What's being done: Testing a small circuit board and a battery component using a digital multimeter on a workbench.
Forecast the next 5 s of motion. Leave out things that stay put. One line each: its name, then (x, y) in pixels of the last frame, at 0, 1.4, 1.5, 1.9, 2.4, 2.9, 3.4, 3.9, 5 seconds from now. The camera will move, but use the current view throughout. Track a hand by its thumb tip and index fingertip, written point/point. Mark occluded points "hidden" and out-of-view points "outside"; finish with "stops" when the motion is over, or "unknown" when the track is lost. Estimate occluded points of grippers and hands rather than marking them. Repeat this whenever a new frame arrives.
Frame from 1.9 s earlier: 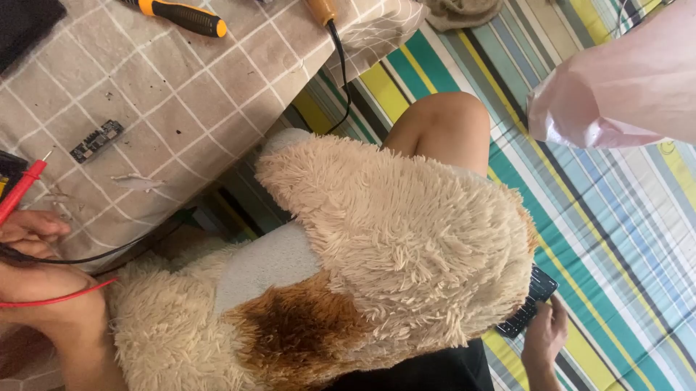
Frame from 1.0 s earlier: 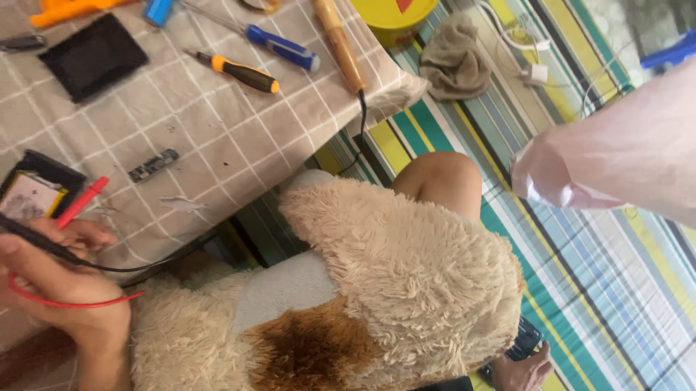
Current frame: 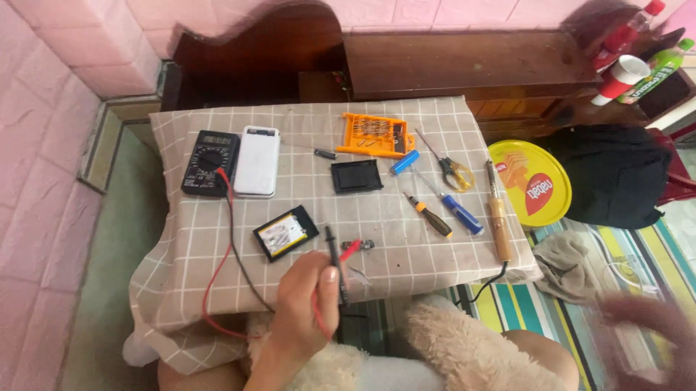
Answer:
red multimeter probe: (346, 254) (360, 266) (360, 266) (362, 263) (355, 269) (329, 261) (345, 289) (334, 276) (340, 250)
black multimeter probe: (335, 261) (410, 258) (411, 258) (416, 260) (410, 268) (410, 254) (389, 251) (383, 254) (396, 241)
left hand: (329, 270)/(338, 285) (348, 293)/(326, 249) (335, 288)/(319, 265) (338, 274)/(327, 267) (319, 274)/(320, 278) (306, 269)/(334, 270) (372, 281)/(342, 304) (361, 278)/(341, 297) (334, 255)/(354, 249)
right hand: (513, 344)/(535, 286) (387, 256)/(391, 250) (388, 255)/(391, 249) (389, 259)/(398, 256) (383, 267)/(392, 263) (387, 255)/(390, 240) (388, 242)/(388, 223) (373, 260)/(376, 236) (394, 233)/(388, 216)

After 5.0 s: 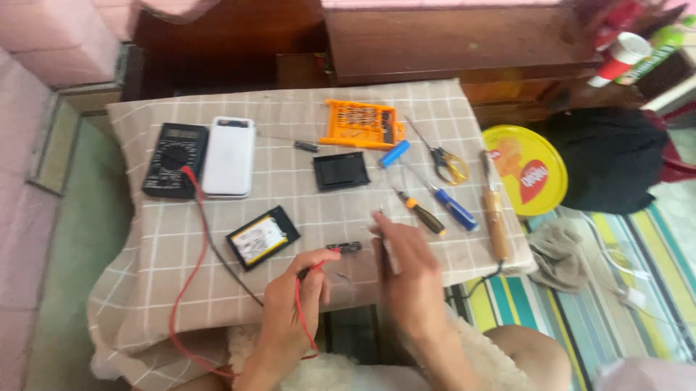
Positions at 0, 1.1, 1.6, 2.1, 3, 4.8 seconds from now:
red multimeter probe: (322, 261) (331, 277) (330, 269) (325, 267) (316, 259) (301, 254)
black multimeter probe: (384, 250) (319, 257) (316, 252) (305, 262) (295, 270) hidden
left hand: (315, 268)/(338, 258) (310, 267)/(323, 278) (308, 262)/(322, 274) (299, 259)/(310, 268) (302, 261)/(300, 262) (285, 275)/(274, 291)
right hand: (381, 241)/(374, 222) outside unknown

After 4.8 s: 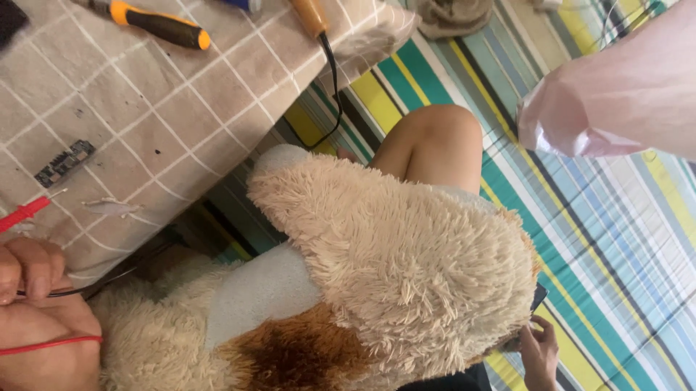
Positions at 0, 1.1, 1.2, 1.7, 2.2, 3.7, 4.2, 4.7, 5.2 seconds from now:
red multimeter probe: (16, 217) outside (0, 223) (7, 219) (9, 216) outside outside outside outside
black multimeter probe: hidden outside outside hidden hidden outside outside (78, 120) outside
dark smartphone: (529, 313) (528, 310) (529, 308) (530, 308) (531, 307) (515, 326) stops
left hand: (11, 262)/(2, 295) outside outside outside outside outside unknown
right hand: (525, 322)/(530, 317) (525, 317)/(536, 306) (525, 314)/(537, 306) (531, 318)/(535, 306) (522, 322)/(537, 305) (507, 257)/(479, 206) outside (30, 109)/(11, 95) (117, 256)/outside

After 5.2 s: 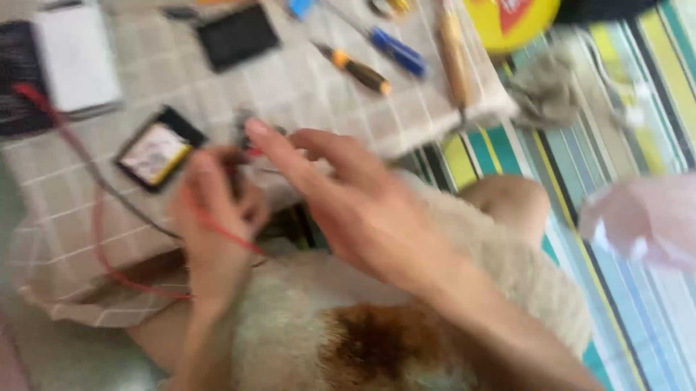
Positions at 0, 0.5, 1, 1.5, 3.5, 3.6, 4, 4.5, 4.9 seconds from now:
red multimeter probe: (237, 161) (198, 156) (209, 131) hidden (211, 157) (219, 167) (185, 171) (211, 155) (206, 147)
black multimeter probe: (237, 174) (181, 180) hidden hidden (208, 165) (229, 168) (296, 128) (328, 134) (303, 149)
left hand: (202, 160)/(244, 165) (172, 175)/(184, 164) (177, 187)/(177, 206) (171, 190)/(171, 213) (178, 180)/(224, 170) (195, 183)/(239, 171) (153, 174)/(213, 155) (185, 152)/(235, 154) (180, 145)/(228, 148)
right hand: (329, 205)/(284, 133) outside (566, 390)/(579, 389) (567, 378)/(578, 385) unknown

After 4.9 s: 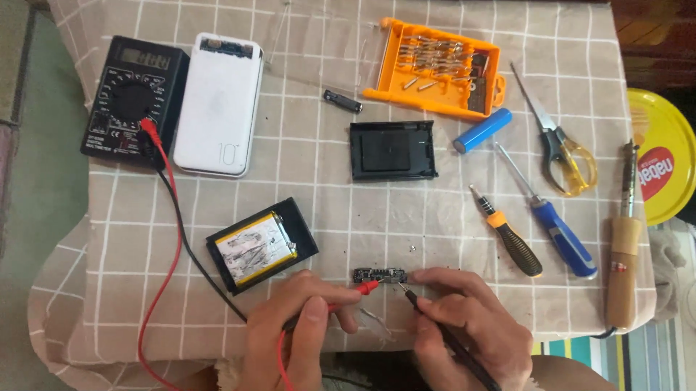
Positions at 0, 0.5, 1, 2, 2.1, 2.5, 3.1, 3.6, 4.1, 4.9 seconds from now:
right hand: (424, 319)/(422, 320) (413, 306)/(413, 313) (416, 311)/(415, 312) (417, 313)/(417, 315) (417, 313)/(417, 314) (417, 305)/(415, 313) (416, 311)/(416, 314) stops

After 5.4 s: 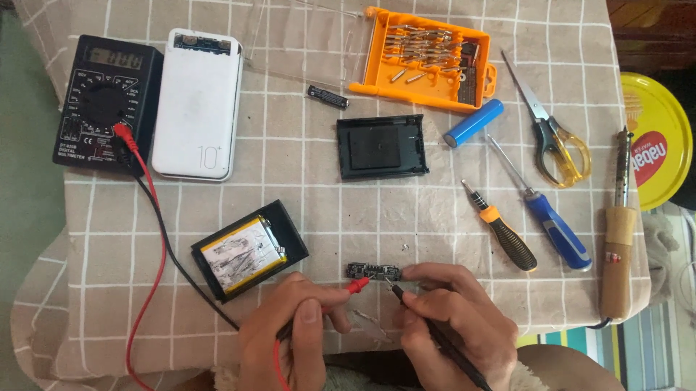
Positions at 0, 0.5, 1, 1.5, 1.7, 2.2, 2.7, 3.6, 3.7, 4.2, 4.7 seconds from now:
red multimeter probe: (334, 298) (334, 297) (334, 298) (329, 299) (319, 301) (297, 343) outside outside outside (294, 368) (315, 325)
black multimeter probe: (433, 330) (433, 331) (432, 331) (437, 329) (446, 325) outside outside outside outside (477, 390) (432, 351)
left hand: (312, 298)/(351, 299) (312, 296)/(351, 297) (312, 297)/(351, 300) (307, 295)/(348, 295) (289, 297)/(334, 301) outside/(325, 331) outside outside outside (295, 379)/(333, 354) (320, 325)/(340, 315)
right hand: (411, 309)/(409, 311) (409, 308)/(407, 314) (413, 312)/(407, 312) (413, 306)/(410, 310) (419, 308)/(413, 304) outside outside outside outside (452, 361)/(435, 311) (407, 326)/(407, 318)

